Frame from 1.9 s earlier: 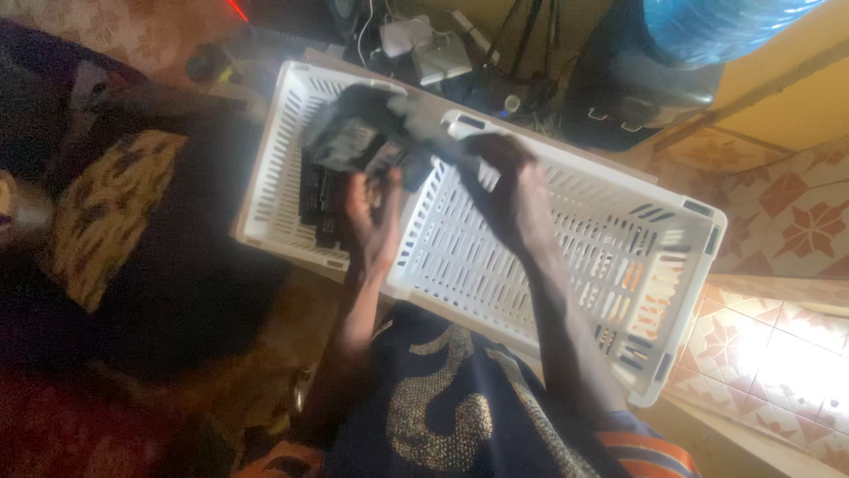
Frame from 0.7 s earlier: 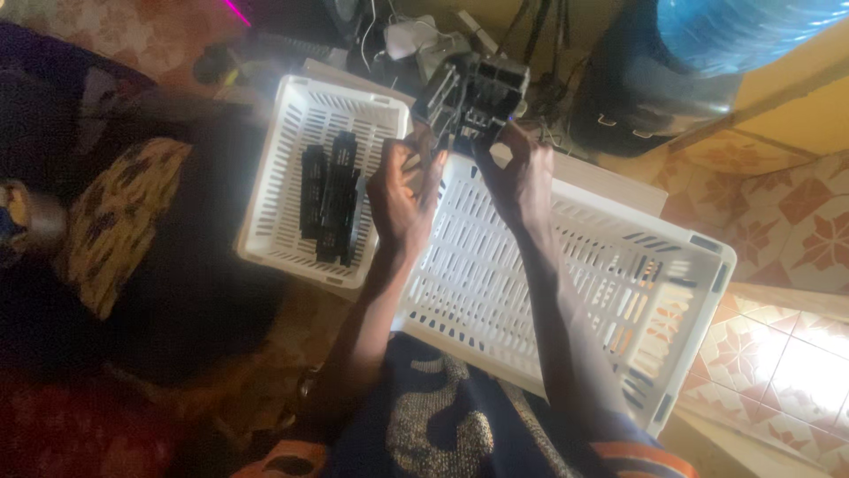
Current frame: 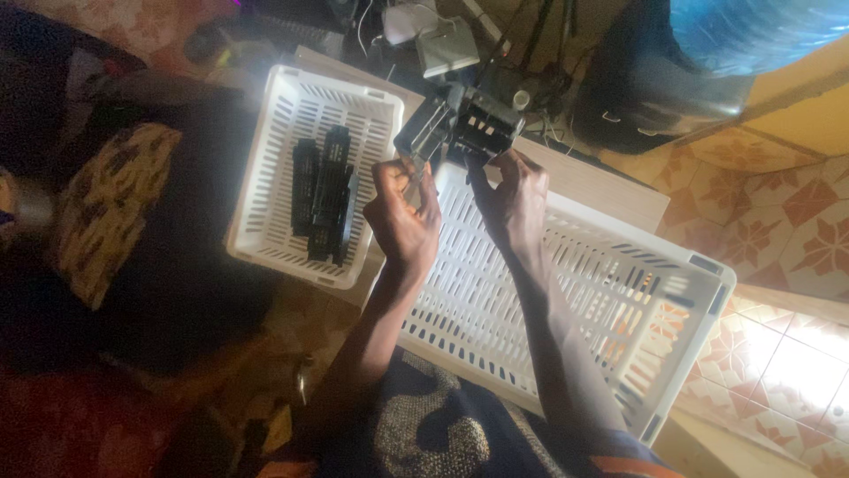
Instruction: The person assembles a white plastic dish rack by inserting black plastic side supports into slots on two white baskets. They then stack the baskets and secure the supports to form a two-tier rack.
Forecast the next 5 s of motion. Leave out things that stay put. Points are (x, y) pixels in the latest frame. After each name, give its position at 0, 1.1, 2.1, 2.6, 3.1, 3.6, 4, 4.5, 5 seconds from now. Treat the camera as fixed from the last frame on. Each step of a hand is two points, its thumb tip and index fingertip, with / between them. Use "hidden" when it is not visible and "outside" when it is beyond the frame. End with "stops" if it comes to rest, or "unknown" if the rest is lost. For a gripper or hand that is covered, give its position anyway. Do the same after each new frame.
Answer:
black corner support: (459, 127) (444, 148) (457, 139) stops
black corner support: (334, 212) (334, 212) (334, 212) (334, 212) (334, 212) (353, 204) (356, 200) (325, 199) (304, 208)
black straight slotted support: (332, 173) (332, 173) (332, 173) (353, 165) (319, 183) (317, 179) (320, 177) (317, 170) (317, 170)
left hand: (424, 169)/(410, 168) (436, 164)/(443, 170) (408, 204)/(408, 186) (351, 192)/(340, 182) (346, 232)/(356, 229) (307, 209)/(310, 203) (302, 211)/(296, 195) (296, 222)/(324, 197) (283, 200)/(322, 206)
right hand: (473, 159)/(476, 151) (476, 163)/(473, 147) (397, 225)/(407, 203) (335, 235)/(336, 224) (327, 233)/(344, 210) (367, 226)/(378, 195) (368, 215)/(382, 206) (328, 224)/(335, 208) (300, 269)/(321, 255)

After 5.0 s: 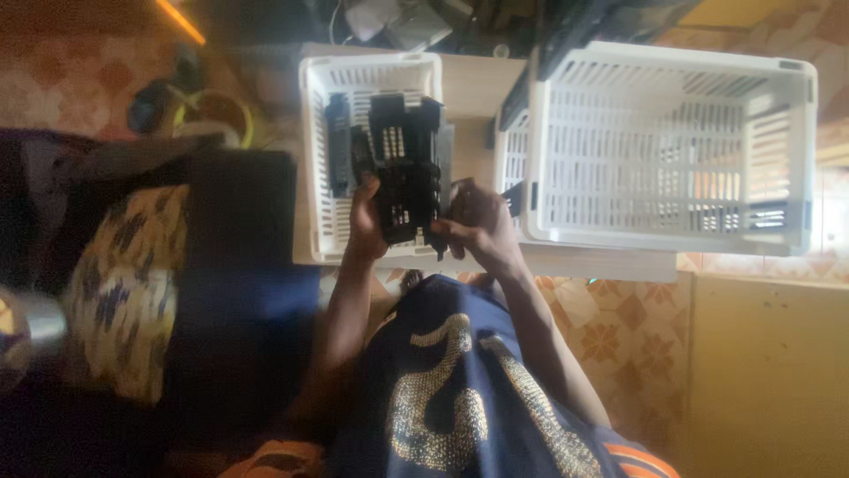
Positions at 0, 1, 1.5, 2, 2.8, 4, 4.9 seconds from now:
black corner support: (406, 170) (824, 74) outside outside outside (838, 15) (812, 63)
left hand: (371, 180)/(404, 176) (765, 101)/(781, 73) (814, 20)/(827, 6) outside (842, 21)/(845, 6) (788, 25)/(797, 4) (410, 177)/(409, 177)
right hand: (435, 223)/(447, 204) (799, 138)/(805, 125) (838, 76)/outside outside (841, 66)/outside (793, 80)/(818, 59) (512, 190)/(513, 176)

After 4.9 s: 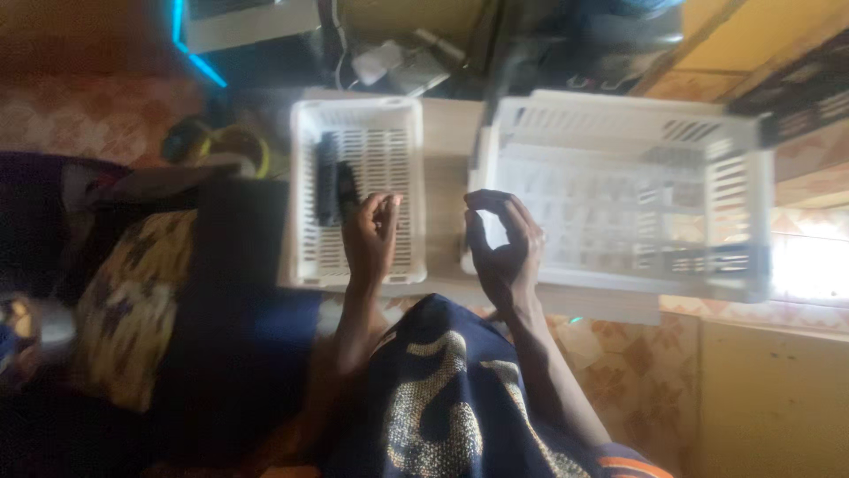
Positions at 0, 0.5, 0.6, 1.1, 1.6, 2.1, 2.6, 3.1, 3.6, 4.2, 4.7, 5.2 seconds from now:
black straight slotted support: (348, 193) (357, 196) (361, 194) (368, 197) (384, 213) (386, 206) (363, 239) (383, 189) (445, 188) (464, 203) (469, 204) (490, 197)
black straight slotted support: (326, 179) (326, 179) (326, 179) (341, 170) (367, 182) (383, 184) (399, 186) stops
left hand: (393, 200)/(395, 200) (378, 225)/(351, 223) (382, 227)/(351, 213) (380, 217)/(359, 209) (386, 229)/(392, 230) (406, 249)/(415, 251) (358, 237)/(374, 199) (387, 180)/(402, 163) (445, 185)/(449, 169) (465, 208)/(461, 195) (471, 202)/(466, 193) (398, 197)/(393, 174)
right hand: (473, 213)/(472, 200) (424, 250)/(420, 241) (421, 255)/(419, 246) (399, 264)/(399, 257) (409, 260)/(411, 252) (417, 248)/(422, 236) (417, 265)/(412, 255) (504, 251)/(506, 245) (469, 266)/(490, 253) (463, 272)/(475, 243) (466, 272)/(471, 243) (468, 270)/(487, 253)

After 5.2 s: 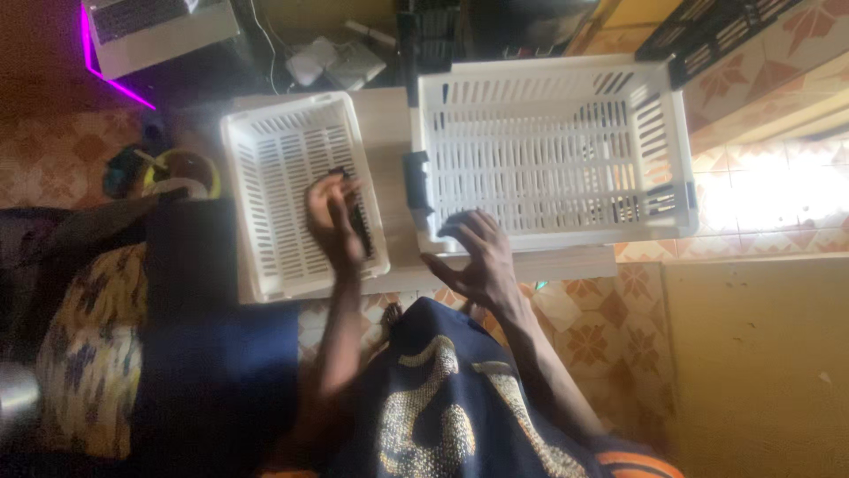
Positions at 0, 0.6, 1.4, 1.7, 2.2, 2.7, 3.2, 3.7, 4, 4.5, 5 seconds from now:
black straight slotted support: (356, 219) (351, 194) (343, 240) (373, 255) (546, 269) (816, 196) (779, 158) (758, 158) (758, 169) (754, 156) (725, 138)
left hand: (343, 197)/(337, 176) (367, 222)/(346, 222) (344, 263)/(363, 285) (386, 289)/(400, 293) (467, 309)/(472, 303) (648, 243)/(648, 207) (680, 226)/(672, 147) (688, 228)/(680, 141) (678, 223)/(676, 154) (670, 205)/(657, 182) (593, 227)/(595, 216)
right hand: (425, 257)/(441, 236) (366, 282)/(382, 288) (338, 266)/(345, 231) (376, 291)/(365, 253) (540, 267)/(531, 248) (820, 188)/(815, 172) (758, 157)/(764, 136) (764, 164)/(707, 150) (759, 173)/(699, 161) (741, 153)/(693, 158) (678, 148)/(685, 135)

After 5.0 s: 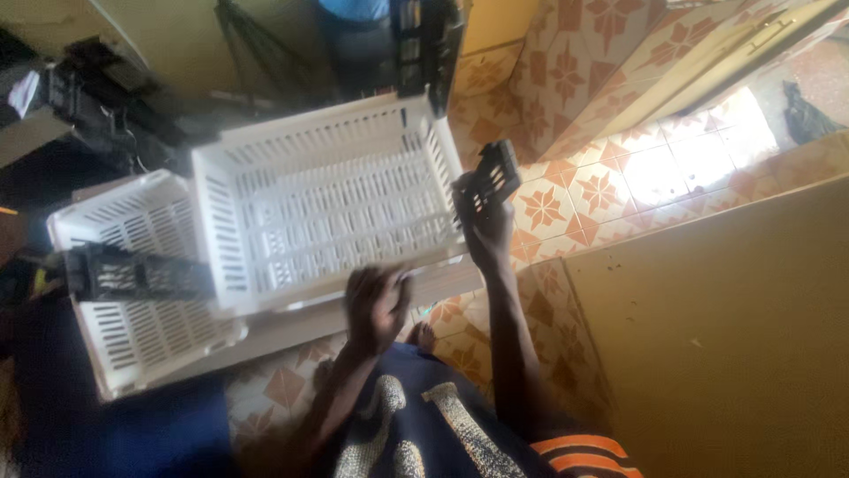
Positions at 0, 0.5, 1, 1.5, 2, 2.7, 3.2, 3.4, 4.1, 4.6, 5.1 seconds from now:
white plastic basket: (146, 279) (146, 279) (138, 288) (127, 341) (210, 377) (386, 403) (388, 381) (374, 358) (330, 181) (316, 175) (320, 170)
black straight slotted support: (488, 179) (518, 175) (518, 175) (518, 175) (518, 175) (518, 175) (518, 175) hidden hidden hidden hidden
left hand: (407, 279)/(403, 269) (219, 369)/(234, 366) (181, 339)/(195, 340) (202, 401)/(210, 387) (159, 442)/(162, 417) (244, 432)/(237, 408) outside/(124, 415) outside (102, 175)/(92, 119) (110, 185)/(116, 140) (150, 112)/(180, 93)
right hand: (457, 194)/(464, 180) (388, 294)/(414, 283) (244, 380)/(242, 381) (226, 377)/(259, 317) (353, 359)/(378, 331) (499, 381)/(507, 365) (546, 349)/(572, 330) (581, 327)/(622, 307) (554, 228)/(572, 188) (507, 204)/(547, 176) (176, 113)/(152, 62)

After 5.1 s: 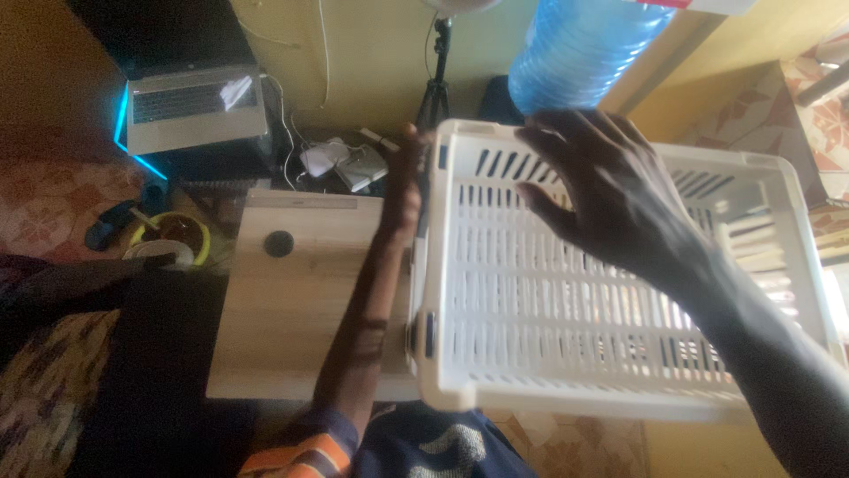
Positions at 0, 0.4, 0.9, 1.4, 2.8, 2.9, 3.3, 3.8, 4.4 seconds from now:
white plastic basket: (617, 272) (606, 268) (606, 283) (595, 280) (557, 273) (567, 266) (531, 263) (487, 277) (490, 272)
left hand: (423, 151)/(447, 143) (453, 167)/(455, 182) (440, 175)/(441, 168) (425, 157)/(451, 157) (387, 188)/(389, 166) (448, 275)/(445, 226) (797, 458)/(757, 359) (703, 394)/(697, 351) (680, 380)/(690, 350)
right hand: (523, 184)/(526, 140) (495, 149)/(495, 122) (498, 164)/(496, 140) (491, 169)/(488, 150) (743, 209)/(749, 175) (745, 233)/(735, 177) (654, 217)/(676, 158) (646, 208)/(654, 161) (602, 229)/(585, 228)

